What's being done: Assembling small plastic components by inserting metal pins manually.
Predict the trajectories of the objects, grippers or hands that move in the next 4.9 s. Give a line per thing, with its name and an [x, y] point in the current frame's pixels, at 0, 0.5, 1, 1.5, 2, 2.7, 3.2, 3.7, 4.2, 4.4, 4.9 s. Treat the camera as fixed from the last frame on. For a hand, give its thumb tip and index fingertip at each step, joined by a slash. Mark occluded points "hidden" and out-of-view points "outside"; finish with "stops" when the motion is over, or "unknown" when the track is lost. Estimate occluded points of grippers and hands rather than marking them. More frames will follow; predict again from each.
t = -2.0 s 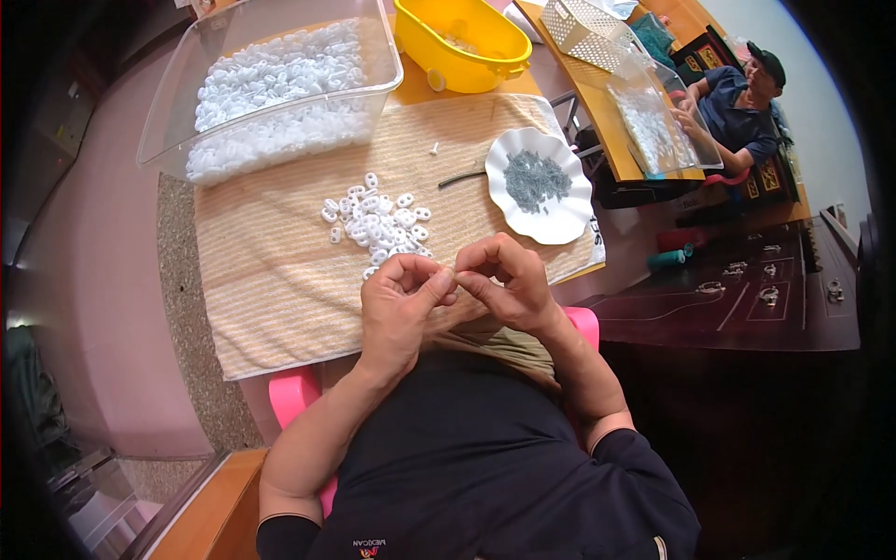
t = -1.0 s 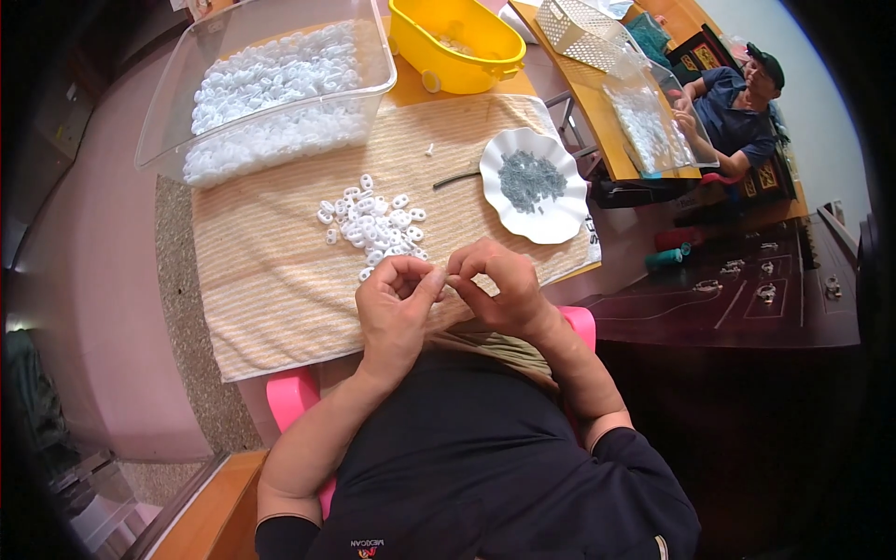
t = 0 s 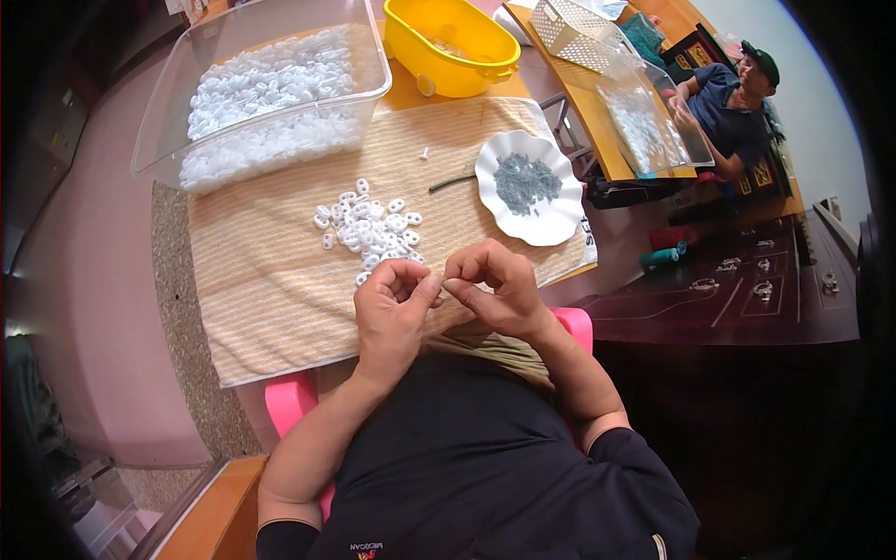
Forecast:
right hand: [453, 288]/[471, 281] [453, 289]/[470, 276] [446, 284]/[456, 273] [446, 281]/[462, 269] [443, 284]/[458, 272] [458, 249]/[460, 241] [441, 276]/[434, 276] [444, 271]/[440, 277] [445, 274]/[444, 279] [446, 274]/[444, 277] [447, 278]/[447, 271]

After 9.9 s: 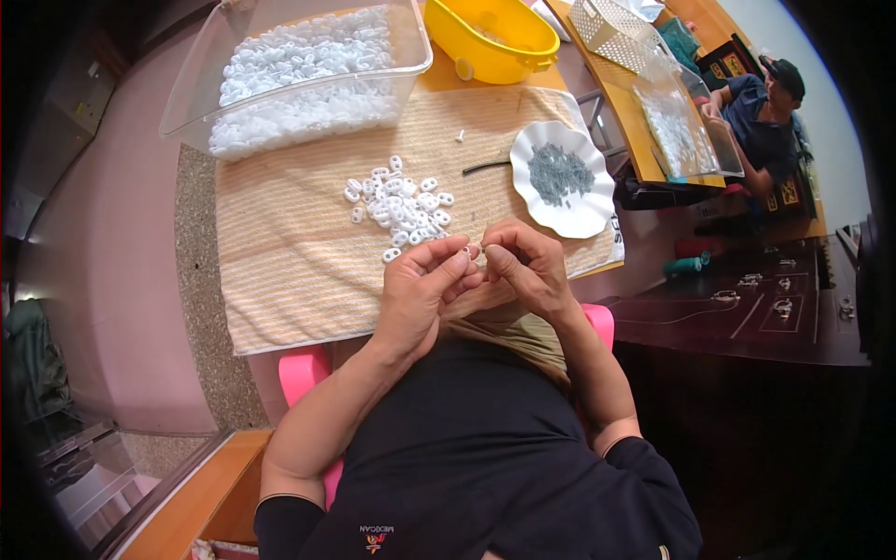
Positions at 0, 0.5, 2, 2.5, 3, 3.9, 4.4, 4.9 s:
white oval two-hole plastic shell: [445, 199] [445, 199] [445, 199] [445, 199] [445, 199] [445, 199] [446, 200] [476, 231]
right hand: [492, 252]/[487, 252] [489, 258]/[485, 257] [485, 259]/[481, 263] [488, 260]/[482, 257] [484, 261]/[481, 263] [465, 202]/[460, 187] [455, 206]/[457, 191] [478, 236]/[470, 219]

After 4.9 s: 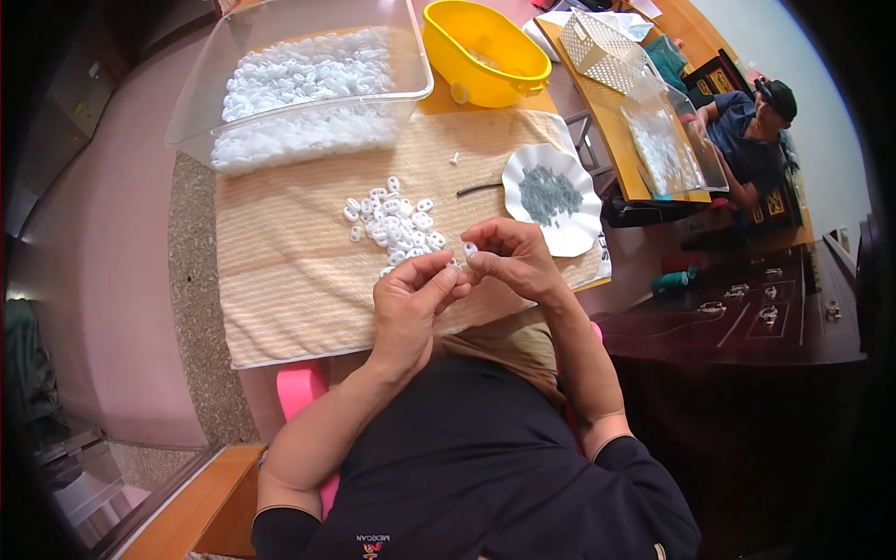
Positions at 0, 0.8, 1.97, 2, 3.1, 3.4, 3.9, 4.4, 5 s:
white oval two-hole plastic shell: [470, 251] [474, 260] [472, 257] [471, 258] [468, 263] stops
right hand: [471, 256]/[464, 239] [476, 271]/[468, 248] [475, 268]/[467, 244] [475, 268]/[467, 244] [475, 273]/[464, 251] [474, 277]/[462, 254] stops

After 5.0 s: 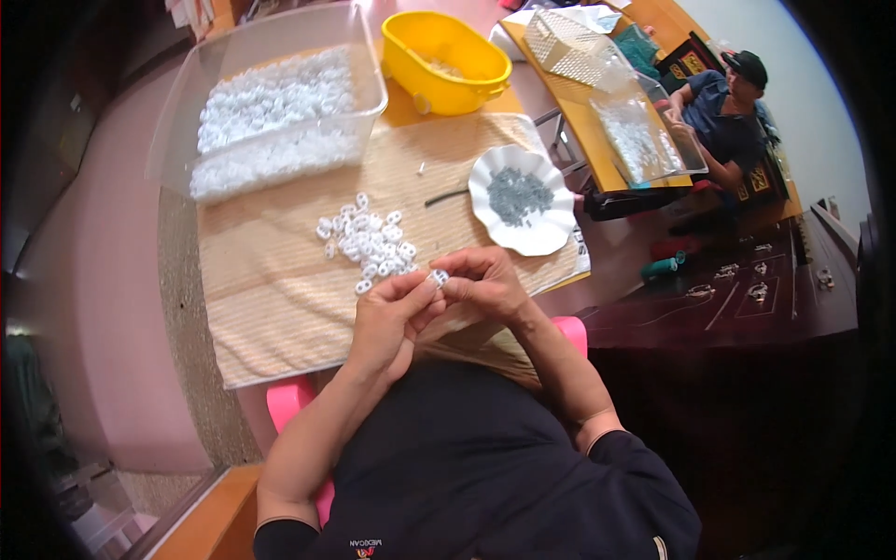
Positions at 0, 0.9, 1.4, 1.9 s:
white oval two-hole plastic shell: [440, 277] [431, 286] [428, 295] [438, 300]
left hand: [428, 285]/[429, 275] [428, 289]/[422, 292] [428, 298]/[422, 299] [432, 299]/[430, 303]
right hand: [448, 286]/[432, 268] [438, 300]/[425, 275] [436, 309]/[424, 290] [446, 313]/[433, 294]

